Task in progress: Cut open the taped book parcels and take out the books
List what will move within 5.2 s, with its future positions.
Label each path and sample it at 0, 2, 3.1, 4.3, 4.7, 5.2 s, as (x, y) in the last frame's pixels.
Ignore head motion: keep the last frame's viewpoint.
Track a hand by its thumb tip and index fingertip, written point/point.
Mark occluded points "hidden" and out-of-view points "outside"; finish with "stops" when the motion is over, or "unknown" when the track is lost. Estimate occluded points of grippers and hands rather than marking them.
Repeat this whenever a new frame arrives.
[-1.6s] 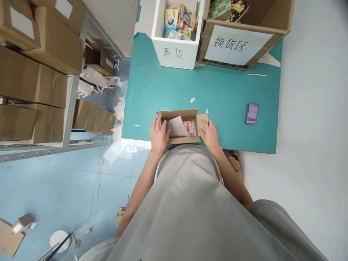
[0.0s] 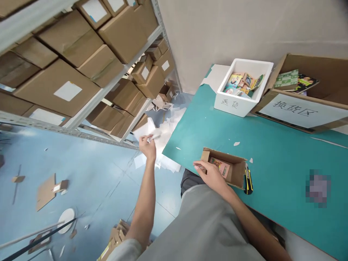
small cardboard book box: (224, 168) (229, 177) stops
pink paperback book: (220, 168) (212, 137) (242, 102) (241, 112) (245, 108) (229, 114)
left hand: (153, 138)/(155, 135) (214, 148)/(211, 139) (262, 136)/(247, 127) (267, 151)/(257, 144) (288, 166)/(291, 158) (256, 143)/(246, 137)
right hand: (196, 167)/(191, 165) (224, 144)/(224, 142) (290, 141)/(307, 124) (313, 152)/(331, 127) (313, 158)/(289, 139) (308, 149)/(301, 127)

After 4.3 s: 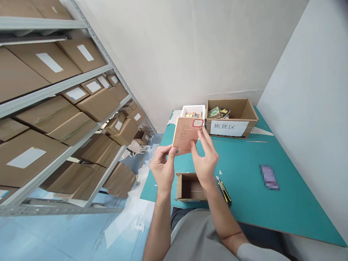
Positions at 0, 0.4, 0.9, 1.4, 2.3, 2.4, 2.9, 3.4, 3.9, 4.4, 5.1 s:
pink paperback book: (188, 136) (190, 133) (183, 139) (189, 136) (190, 140) (190, 141) (184, 138) (184, 143) (178, 145) stops
left hand: (175, 148)/(175, 147) (191, 153)/(192, 149) (175, 147)/(176, 147) (189, 155)/(189, 148) (171, 151)/(171, 149) (170, 151)/(170, 149) (174, 149)/(175, 147) (174, 148)/(171, 141) (171, 152)/(169, 147) (170, 151)/(167, 146) (168, 149)/(170, 153)
right hand: (193, 142)/(196, 131) (191, 144)/(187, 140) (194, 142)/(192, 134) (192, 144)/(189, 145) (195, 143)/(192, 143) (194, 143)/(192, 143) (189, 141)/(189, 135) (190, 143)/(187, 142) (189, 146)/(187, 142) (191, 144)/(190, 138) (189, 143)/(187, 147)

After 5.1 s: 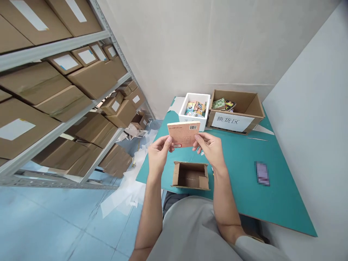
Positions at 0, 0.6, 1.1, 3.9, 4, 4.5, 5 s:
pink paperback book: (184, 135) (190, 173) hidden hidden hidden hidden hidden
left hand: (172, 138)/(173, 142) (184, 178)/(185, 173) (172, 127)/(169, 122) (177, 173)/(181, 177) (176, 174)/(181, 176) (175, 178)/(176, 180) (183, 174)/(175, 171)
right hand: (197, 134)/(192, 138) (198, 180)/(196, 174) (205, 140)/(204, 136) unknown

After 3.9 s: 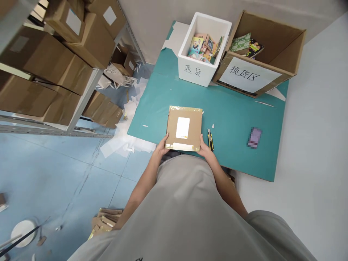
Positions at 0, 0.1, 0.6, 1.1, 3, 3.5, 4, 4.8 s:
small cardboard book box: (184, 129) (184, 129) (184, 132) (190, 134) (131, 239) (89, 251) (97, 252) (97, 252)
left hand: (170, 132)/(174, 136) (170, 132)/(174, 134) (168, 136)/(169, 137) (176, 132)/(168, 128) unknown

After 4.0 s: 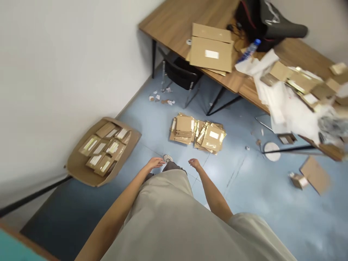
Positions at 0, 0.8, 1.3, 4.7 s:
right hand: (187, 157)/(189, 157) (125, 170)/(126, 169) (118, 176)/(123, 173) (111, 130)/(113, 127)

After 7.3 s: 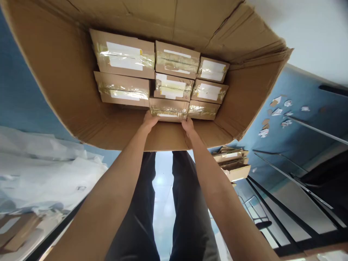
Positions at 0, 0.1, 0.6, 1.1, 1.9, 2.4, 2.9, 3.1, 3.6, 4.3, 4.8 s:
parcel with wide shiny tape: (169, 110) (168, 111) (170, 178) hidden hidden hidden hidden hidden hidden hidden hidden
left hand: (160, 117)/(155, 111) (160, 119)/(154, 112) (140, 211)/(130, 187) unknown
right hand: (181, 118)/(181, 115) (182, 121)/(182, 118) (208, 196)/(208, 176) unknown

